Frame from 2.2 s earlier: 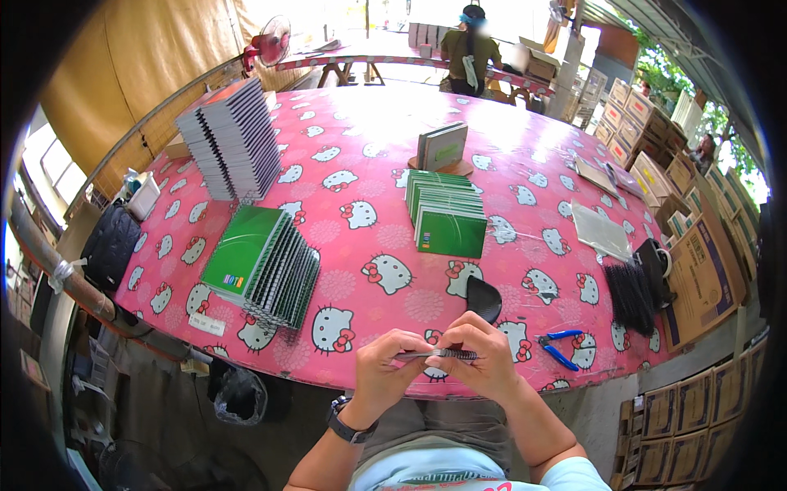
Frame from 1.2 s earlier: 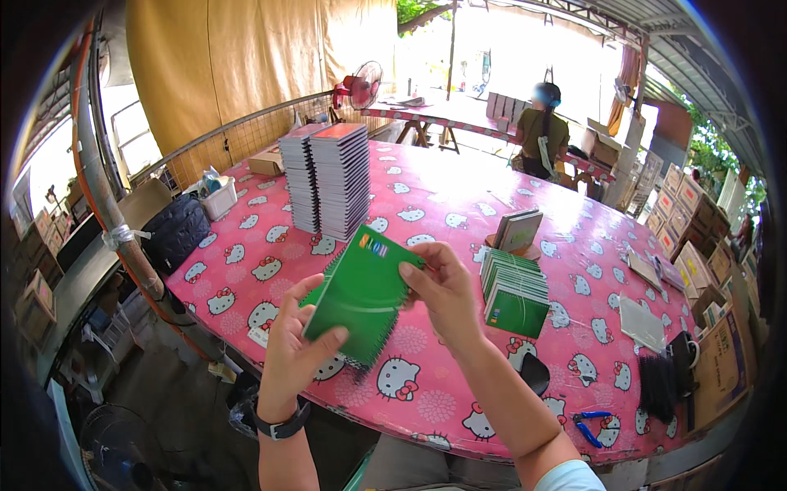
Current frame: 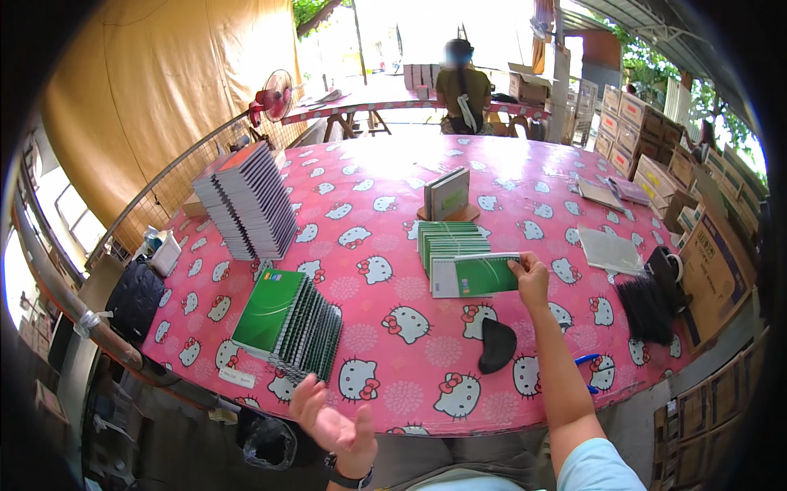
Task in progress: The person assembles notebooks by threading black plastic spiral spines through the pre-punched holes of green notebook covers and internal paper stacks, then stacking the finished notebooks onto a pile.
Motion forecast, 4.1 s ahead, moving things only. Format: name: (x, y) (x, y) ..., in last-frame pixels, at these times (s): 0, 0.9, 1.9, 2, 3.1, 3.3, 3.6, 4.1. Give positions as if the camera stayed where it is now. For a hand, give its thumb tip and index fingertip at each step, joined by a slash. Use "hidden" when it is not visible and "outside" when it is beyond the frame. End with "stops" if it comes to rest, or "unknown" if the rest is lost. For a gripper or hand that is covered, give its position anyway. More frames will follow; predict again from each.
green notebook: (487, 275) (431, 392) (427, 384) (426, 384) (442, 374) (448, 380) (448, 380) (441, 384)
loose green cover sheet with white back: (444, 280) (444, 280) (525, 258) (538, 249) (569, 278) stops
left hand: (367, 405)/(315, 387) (408, 405)/(408, 385) (412, 394)/(407, 384) (412, 394)/(406, 384) (432, 381)/(419, 356) (450, 385)/(459, 371) (453, 384)/(461, 377) (455, 390)/(460, 380)
right hand: (509, 261)/(511, 260) (475, 404)/(472, 399) (542, 260)/(548, 258) (550, 259)/(557, 256) (462, 363)/(463, 356) (495, 347)/(493, 344) (626, 308)/(633, 301) (622, 310)/(622, 293)

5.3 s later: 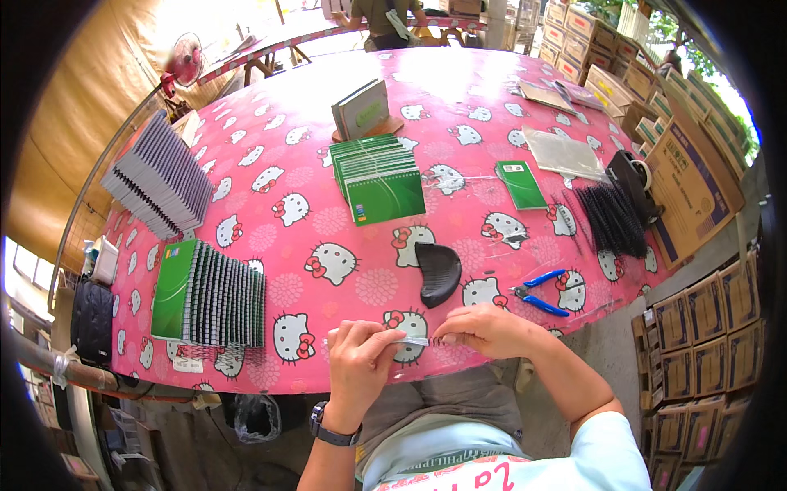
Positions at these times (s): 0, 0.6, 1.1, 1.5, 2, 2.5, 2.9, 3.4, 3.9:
green notebook: (379, 340) (375, 339) (374, 342) (381, 341) (391, 346) (396, 345) (387, 333) (387, 340) (361, 351)
black curved rubber pad: (438, 273) (435, 271) (421, 291) (426, 311) (403, 309) (395, 310) (399, 287) stops
black plastic spiral coil: (465, 340) (462, 338) (449, 348) (421, 346) (430, 339) (403, 335) (394, 325) (394, 334) (366, 342)
left hand: (398, 345)/(399, 334) (424, 351)/(419, 332) (406, 351)/(390, 336) (408, 351)/(386, 327) (381, 345)/(362, 333) (383, 346)/(365, 332) (392, 336)/(367, 326) (389, 340)/(373, 330) (377, 346)/(358, 338)
right hand: (447, 342)/(434, 333) (446, 309)/(425, 270) (443, 312)/(431, 293) (446, 342)/(437, 323) (432, 335)/(420, 320) (413, 332)/(404, 304) (385, 334)/(377, 311) (376, 348)/(378, 326) (353, 360)/(355, 341)

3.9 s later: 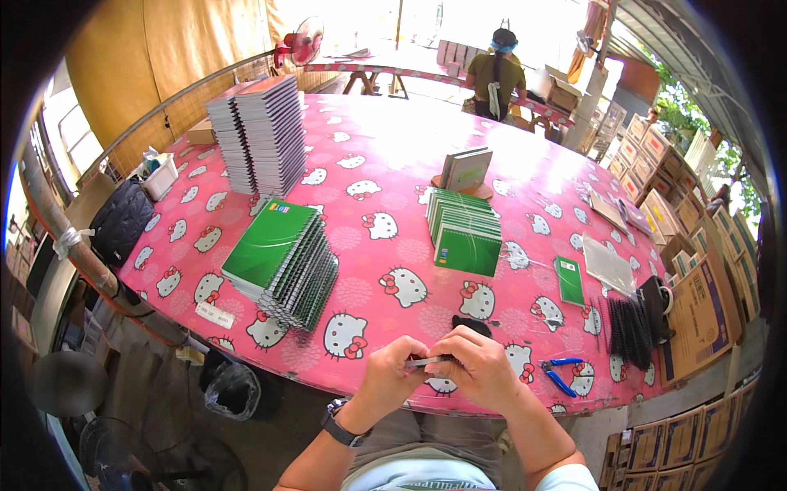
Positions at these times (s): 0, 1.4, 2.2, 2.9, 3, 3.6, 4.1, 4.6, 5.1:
green notebook: (432, 365) (270, 238) stops
green notebook: (467, 252) (467, 252) (431, 320) (402, 339) (397, 343) (421, 347) (430, 352) (420, 350) (423, 348)
black plastic spiral coil: (432, 360) (293, 253) hidden hidden hidden hidden hidden hidden hidden
black plastic spiral coil: hidden hidden hidden hidden hidden hidden (602, 322) (555, 229) (622, 203)
left hand: (435, 367)/(424, 354) (209, 260)/(206, 239) (402, 333)/(376, 303) (385, 337)/(385, 329) (377, 333)/(373, 327) (439, 361)/(453, 346) (446, 364)/(467, 355) (448, 357)/(457, 348) (448, 359)/(456, 350)
right hand: (425, 369)/(434, 354) (322, 220)/(324, 196) (463, 323)/(470, 316) (440, 332)/(437, 334) (436, 332)/(435, 333) (543, 311)/(543, 309) (596, 328)/(604, 323) (554, 243)/(558, 212) (612, 218)/(617, 198)

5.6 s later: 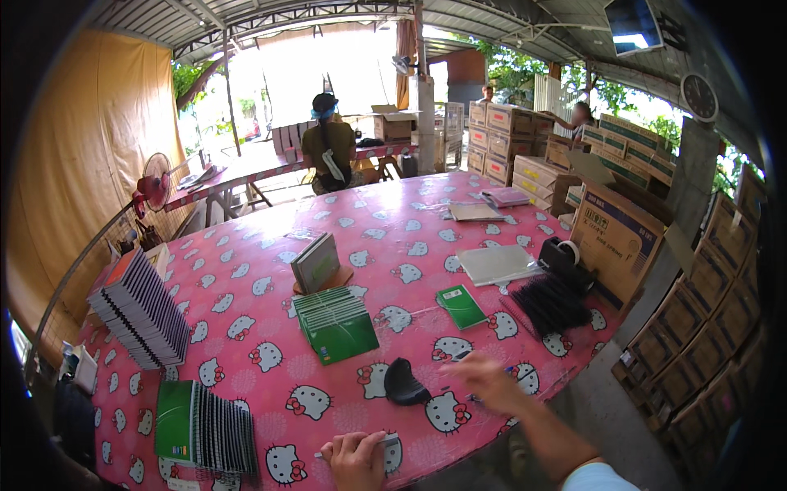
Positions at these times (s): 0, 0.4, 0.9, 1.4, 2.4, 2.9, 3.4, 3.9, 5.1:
green notebook: (358, 448) (353, 452) (359, 452) (361, 452) (356, 452) (355, 451) (351, 456) (356, 451) (384, 456)
black curved rubber pad: (405, 383) (405, 383) (405, 383) (400, 384) (404, 373) (405, 419) (396, 450) (380, 444) (356, 439)
black plastic spiral coil: (453, 371) (413, 432) (416, 443) (433, 448) (426, 456) (429, 443) (407, 456) (395, 453) (394, 451)
left hand: (380, 445)/(383, 438) (386, 449)/(383, 441) (382, 448)/(384, 442) (393, 456)/(392, 443) (403, 453)/(393, 445) (379, 455)/(364, 448) (376, 458)/(357, 438) (338, 451)/(317, 432) (346, 452)/(343, 441)
right hand: (462, 379)/(448, 367) (405, 440)/(391, 433) (403, 447)/(387, 437) (398, 399)/(387, 369) (398, 394)/(401, 372) (411, 431)/(395, 422) (402, 453)/(385, 443) (391, 447)/(372, 438) (375, 443)/(364, 428)

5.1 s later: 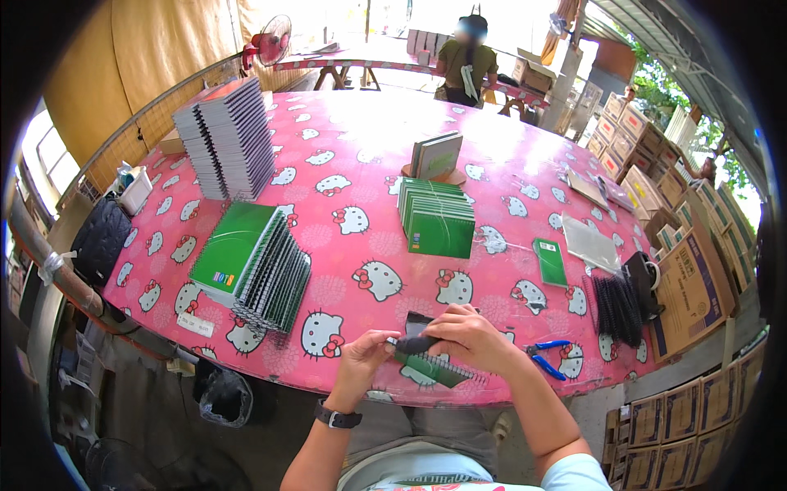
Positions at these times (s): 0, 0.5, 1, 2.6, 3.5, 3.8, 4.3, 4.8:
green notebook: (430, 366) (429, 346) (424, 359) (238, 236) (240, 245) (244, 242) (241, 239) (232, 241)
black curved rubber pad: (418, 336) (462, 315) stops
black plastic spiral coil: (443, 366) (435, 335) (432, 349) (263, 242) (266, 250) (269, 249) (264, 244) (257, 248)
left hand: (396, 346)/(399, 334) (403, 338)/(403, 325) (395, 354)/(398, 338) (204, 248)/(193, 234) (177, 272)/(218, 276) (179, 276)/(220, 279) (195, 292)/(221, 268) (168, 272)/(198, 242)
right hand: (434, 349)/(432, 328) (422, 343)/(423, 323) (405, 355)/(415, 337) (289, 182)/(289, 181) (295, 218)/(288, 222) (298, 213)/(292, 218) (303, 213)/(294, 237) (276, 195)/(272, 194)

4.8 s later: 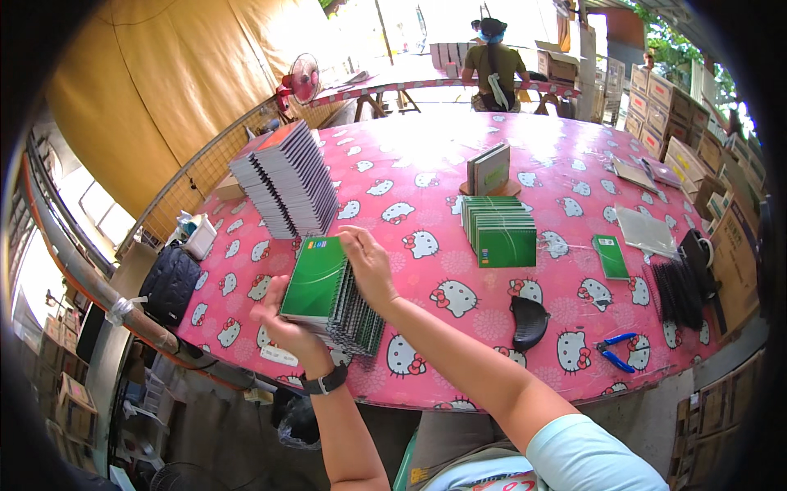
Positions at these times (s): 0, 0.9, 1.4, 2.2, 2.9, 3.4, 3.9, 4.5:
green notebook: (507, 248) (505, 250) (519, 320) (513, 365) (507, 368) stops
black plastic spiral coil: hidden hidden hidden (646, 280) (607, 305) (566, 371) (569, 373) (571, 377)
left hand: (253, 310)/(278, 281) (461, 373)/(456, 360) (472, 349)/(458, 329) (511, 370)/(522, 362) (520, 376)/(527, 366) (518, 380)/(530, 370) (526, 381)/(532, 367) (541, 389)/(543, 372)
right hand: (349, 233)/(344, 231) (526, 247)/(535, 241) (545, 314)/(553, 306) (642, 281)/(645, 277) (611, 321)/(605, 307) (557, 377)/(552, 367) (556, 381)/(549, 366) (542, 345)/(537, 314)

